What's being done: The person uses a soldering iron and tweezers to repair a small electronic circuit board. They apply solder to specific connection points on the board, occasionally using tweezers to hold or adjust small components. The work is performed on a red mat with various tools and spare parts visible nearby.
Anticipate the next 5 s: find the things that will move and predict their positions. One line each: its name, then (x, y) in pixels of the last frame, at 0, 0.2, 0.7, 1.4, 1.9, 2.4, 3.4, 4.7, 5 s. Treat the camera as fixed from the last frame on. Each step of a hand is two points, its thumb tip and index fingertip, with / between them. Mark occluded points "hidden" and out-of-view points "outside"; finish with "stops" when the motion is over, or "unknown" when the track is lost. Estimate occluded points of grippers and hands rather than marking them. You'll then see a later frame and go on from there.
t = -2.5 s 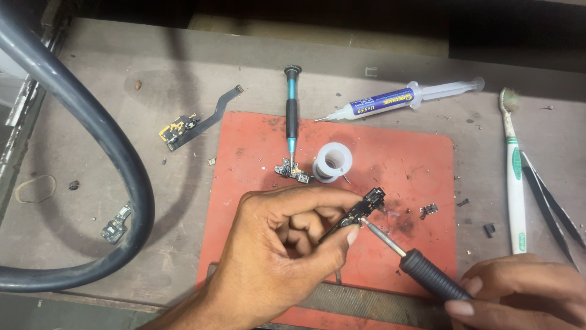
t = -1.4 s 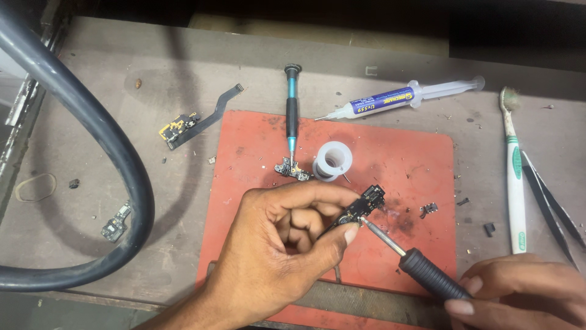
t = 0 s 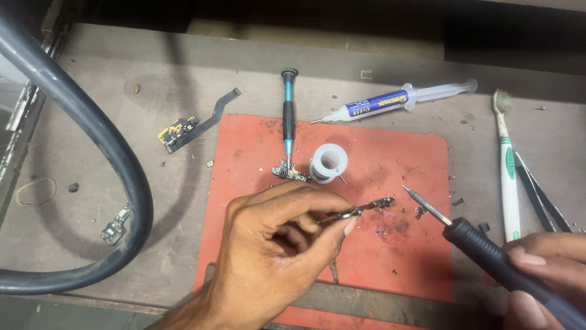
soldering iron with blue and black handle: (490, 257) (490, 256) (483, 252) (480, 251) (477, 252) (476, 257) (437, 273) (428, 271) (427, 272)
left hand: (347, 225)/(351, 209) (346, 229)/(350, 212) (344, 225)/(351, 207) (329, 232)/(354, 212) (330, 228)/(358, 200) (342, 221)/(353, 201) (343, 228)/(344, 197) (339, 230)/(321, 211) (339, 231)/(320, 212)
right hand: (513, 283)/(515, 252) (521, 285)/(515, 244) (509, 276)/(508, 247) (505, 272)/(509, 243) (499, 270)/(504, 244) (499, 277)/(503, 247) (445, 294)/(449, 272) (452, 311)/(443, 278) (461, 299)/(437, 281)

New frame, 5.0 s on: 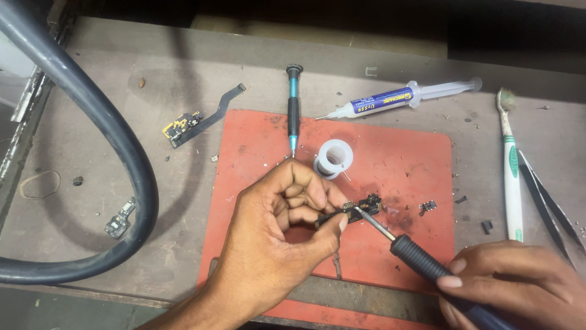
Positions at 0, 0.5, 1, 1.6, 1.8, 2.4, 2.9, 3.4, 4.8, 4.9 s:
small dark circuit board: (351, 212) (351, 211) (351, 212) (352, 213) (351, 214) (351, 213) (354, 213) (361, 213) stops
soldering iron with blue and black handle: (429, 268) (429, 268) (429, 268) (426, 272) (428, 269) (436, 266) (454, 251) (496, 240) outside outside
left hand: (341, 226)/(323, 206) (341, 225)/(323, 208) (342, 226)/(322, 206) (341, 227)/(320, 207) (342, 226)/(322, 208) (340, 228)/(317, 207) (346, 225)/(339, 199) (342, 227)/(351, 205) (341, 232)/(355, 217) (338, 231)/(354, 217)
right hand: (463, 295)/(439, 277) (453, 313)/(439, 282) (450, 308)/(439, 276) (449, 320)/(436, 286) (464, 323)/(437, 289) (443, 295)/(460, 272) (461, 267)/(478, 243) (528, 265)/(531, 234) outside outside

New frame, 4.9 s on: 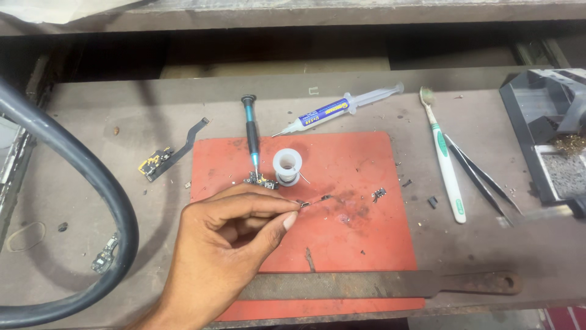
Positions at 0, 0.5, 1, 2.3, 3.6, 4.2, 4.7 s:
small dark circuit board: (305, 204) (301, 205) (306, 208) (312, 203) (319, 218) (341, 218) (330, 217)
soldering iron with blue and black handle: (572, 211) (558, 208) (490, 154) (436, 166) (421, 172) (422, 172) (418, 177)
left hand: (285, 222)/(296, 209) (283, 226)/(294, 210) (287, 227)/(298, 213) (298, 222)/(305, 206) (291, 224)/(271, 242) (351, 238)/(365, 219) (334, 238)/(345, 213)
right hand: outside/(542, 157) (567, 142)/(511, 150) (538, 148)/(496, 138) (444, 152)/(441, 150) (426, 157)/(426, 160) (427, 156)/(427, 162) (424, 161)/(423, 169)

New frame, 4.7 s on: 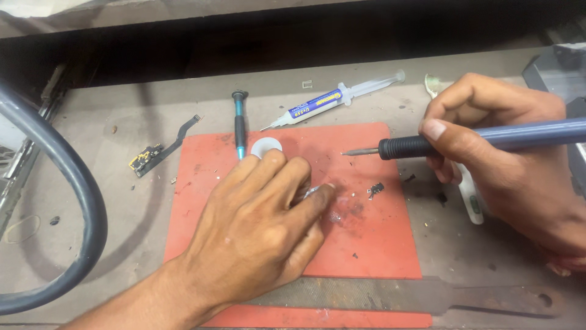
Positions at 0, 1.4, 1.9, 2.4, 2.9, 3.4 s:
small dark circuit board: (310, 192) (280, 194) stops
soldering iron with blue and black handle: (424, 146) (406, 195) (396, 199) (389, 201) (383, 208) (377, 212)
left hand: (315, 218)/(327, 186) (260, 212)/(260, 190) (265, 211)/(262, 195) (266, 214)/(258, 199) (265, 215)/(259, 202) (265, 211)/(259, 194)
right hand: (430, 123)/(430, 136) (409, 180)/(414, 166) (403, 192)/(405, 175) (399, 201)/(400, 180) (390, 214)/(389, 191) (385, 222)/(383, 205)

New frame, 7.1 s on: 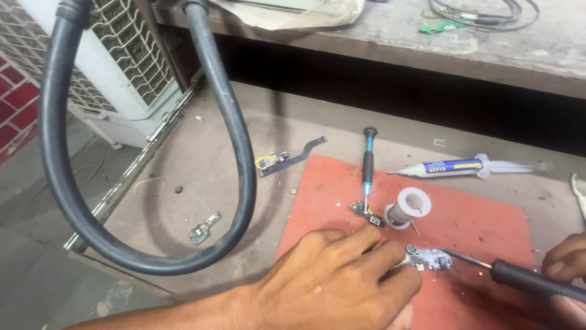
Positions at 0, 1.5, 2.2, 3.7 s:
soldering iron with blue and black handle: hidden (525, 272) (529, 275) (537, 290)
left hand: (395, 307)/(380, 284) (328, 146)/(339, 136) (332, 148)/(343, 138) (409, 270)/(423, 269)

